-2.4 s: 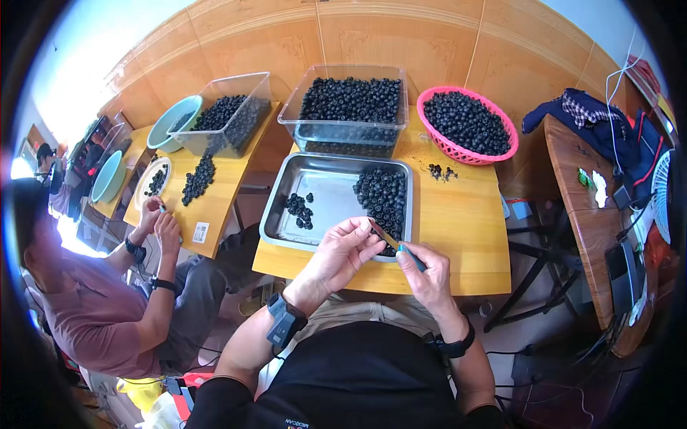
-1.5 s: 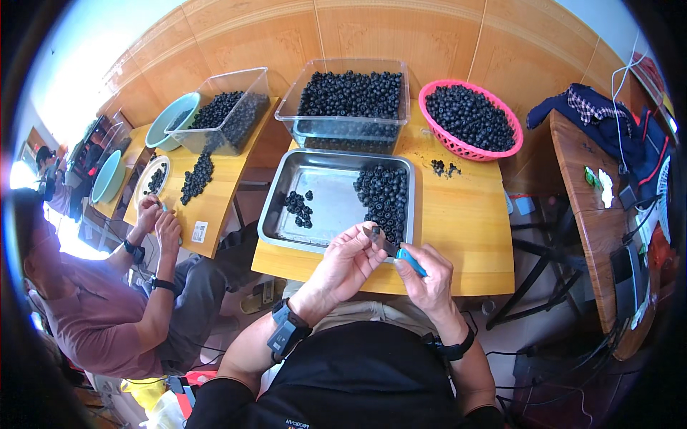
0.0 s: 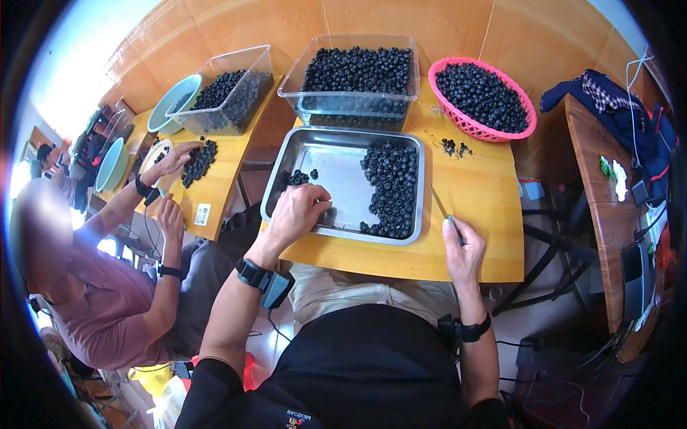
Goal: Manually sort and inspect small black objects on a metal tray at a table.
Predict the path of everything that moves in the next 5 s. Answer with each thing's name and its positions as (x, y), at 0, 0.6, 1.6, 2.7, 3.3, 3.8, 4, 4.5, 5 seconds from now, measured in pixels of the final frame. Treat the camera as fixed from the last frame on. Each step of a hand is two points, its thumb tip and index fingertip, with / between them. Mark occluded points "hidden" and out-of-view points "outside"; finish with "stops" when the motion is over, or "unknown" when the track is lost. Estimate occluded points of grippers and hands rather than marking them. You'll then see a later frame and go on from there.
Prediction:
small knife with teal handle: (447, 217) (446, 219) (428, 225) (444, 214) stops
small black berry: (364, 226) (366, 228) (367, 203) (374, 228) (337, 211) (324, 197) (324, 197) (324, 197) hidden
small black berry: hidden hidden hidden hidden hidden hidden (377, 225) (371, 226) (362, 214)
left hand: (325, 204)/(324, 198) (361, 227)/(362, 217) (364, 204)/(367, 199) (364, 227)/(369, 223) (334, 215)/(334, 207) (372, 229)/(369, 224) (374, 230)/(368, 224) (368, 230)/(365, 222) (360, 220)/(358, 214)
right hand: (447, 223)/(449, 219) (445, 225)/(447, 222) (429, 232)/(432, 227) (442, 219)/(443, 214) stops

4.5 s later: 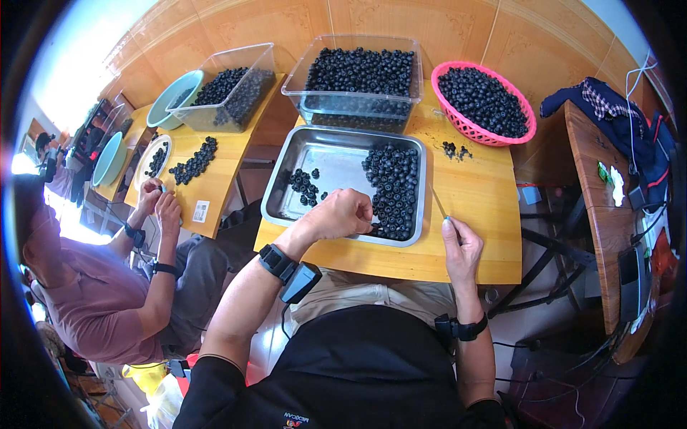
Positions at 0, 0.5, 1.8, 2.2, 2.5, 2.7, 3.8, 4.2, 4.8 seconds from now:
small knife with teal handle: (445, 218) (446, 217) (446, 217) (447, 217) (446, 217) (446, 217) (440, 220) (439, 220) (426, 219)
small black berry: (371, 226) (362, 214) hidden hidden hidden hidden hidden hidden hidden
small black berry: hidden hidden hidden (375, 219) (377, 218) (377, 218) (370, 219) (370, 207) (373, 196)
left hand: (368, 230)/(365, 222) (360, 220)/(358, 214) (371, 219)/(366, 211) (370, 222)/(366, 213) (371, 221)/(371, 217) (370, 221)/(374, 218) (366, 223)/(371, 220) (369, 216)/(372, 209) (364, 199)/(367, 194)
right hand: (445, 223)/(446, 219) (446, 222)/(445, 219) (445, 222)/(446, 220) (447, 222)/(446, 221) (446, 223)/(446, 221) (445, 223)/(445, 220) (440, 225)/(443, 222) (438, 226)/(442, 224) (426, 225)/(430, 220)

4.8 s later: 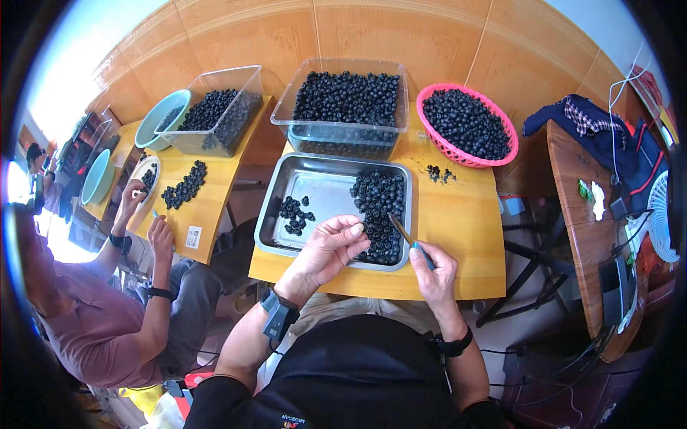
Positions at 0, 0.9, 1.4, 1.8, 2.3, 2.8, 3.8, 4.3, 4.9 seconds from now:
small knife with teal handle: (413, 243) (395, 257) (396, 264) (398, 264) (427, 245) (435, 243) (434, 244) (432, 245) (399, 254)
small black berry: (363, 224) (371, 237) (376, 244) (376, 245) (373, 253) (314, 228) hidden hidden hidden
left hand: (354, 228)/(357, 223) (360, 240)/(368, 234) (363, 248)/(371, 241) (365, 248)/(374, 243) (361, 252)/(367, 247) (315, 233)/(313, 226) (360, 238)/(363, 231) (364, 230)/(367, 224) (359, 230)/(367, 227)
right hand: (414, 250)/(417, 244) (393, 267)/(401, 254) (395, 273)/(403, 258) (398, 273)/(406, 257) (427, 253)/(429, 245) (436, 249)/(436, 245) (435, 250)/(435, 246) (432, 250)/(432, 247) (398, 263)/(403, 252)

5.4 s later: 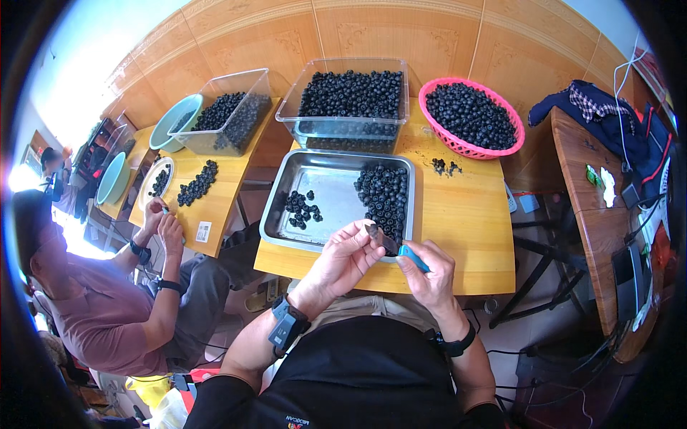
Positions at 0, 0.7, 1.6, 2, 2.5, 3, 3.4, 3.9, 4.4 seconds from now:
small knife with teal handle: (399, 249) (416, 240) (420, 217) (453, 173) (404, 194) (360, 206) (434, 215) (406, 230) (402, 232)
small black berry: (372, 228) (370, 238) (376, 252) (358, 250) (348, 249) hidden hidden hidden hidden
small cluster of black berries: (302, 209) (302, 209) (302, 209) (302, 209) (302, 209) (302, 209) (302, 209) (302, 209) (300, 179)
left hand: (363, 229)/(373, 226) (360, 236)/(367, 236) (373, 254)/(375, 252) (356, 253)/(351, 249) (347, 255)/(342, 251) (339, 259)/(334, 254) (332, 241)/(330, 234) (323, 222)/(327, 215) (310, 192)/(315, 191)
right hand: (396, 258)/(406, 244) (415, 246)/(418, 240) (415, 229)/(421, 221) (448, 183)/(453, 181) (404, 206)/(410, 202) (358, 218)/(364, 207) (425, 225)/(428, 221) (401, 238)/(409, 229) (401, 241)/(405, 232)

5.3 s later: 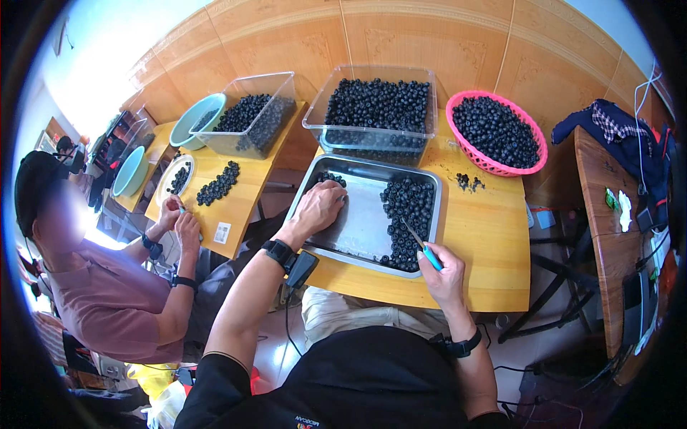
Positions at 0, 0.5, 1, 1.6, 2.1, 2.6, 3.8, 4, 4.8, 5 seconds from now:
left hand: (339, 201)/(342, 193) (341, 205)/(343, 195) (311, 222)/(311, 211) (318, 228)/(316, 213) (322, 218)/(322, 206) (320, 216)/(322, 205) (349, 263)/(340, 252) (352, 266)/(342, 252) stops

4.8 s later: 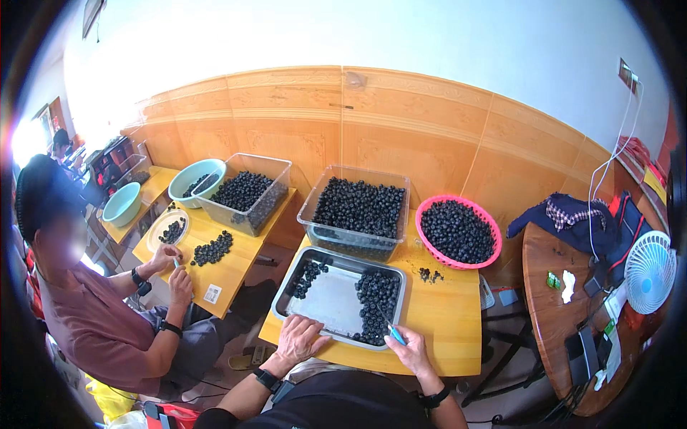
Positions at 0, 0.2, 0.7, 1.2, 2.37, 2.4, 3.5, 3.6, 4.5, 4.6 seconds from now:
left hand: (330, 338)/(321, 327) (331, 338)/(322, 328) (331, 339)/(322, 328) (330, 340)/(321, 328) (330, 340)/(321, 329) (330, 340)/(321, 330) (352, 311)/(349, 302) (354, 305)/(352, 296) (358, 292)/(359, 284) (357, 294)/(360, 285)

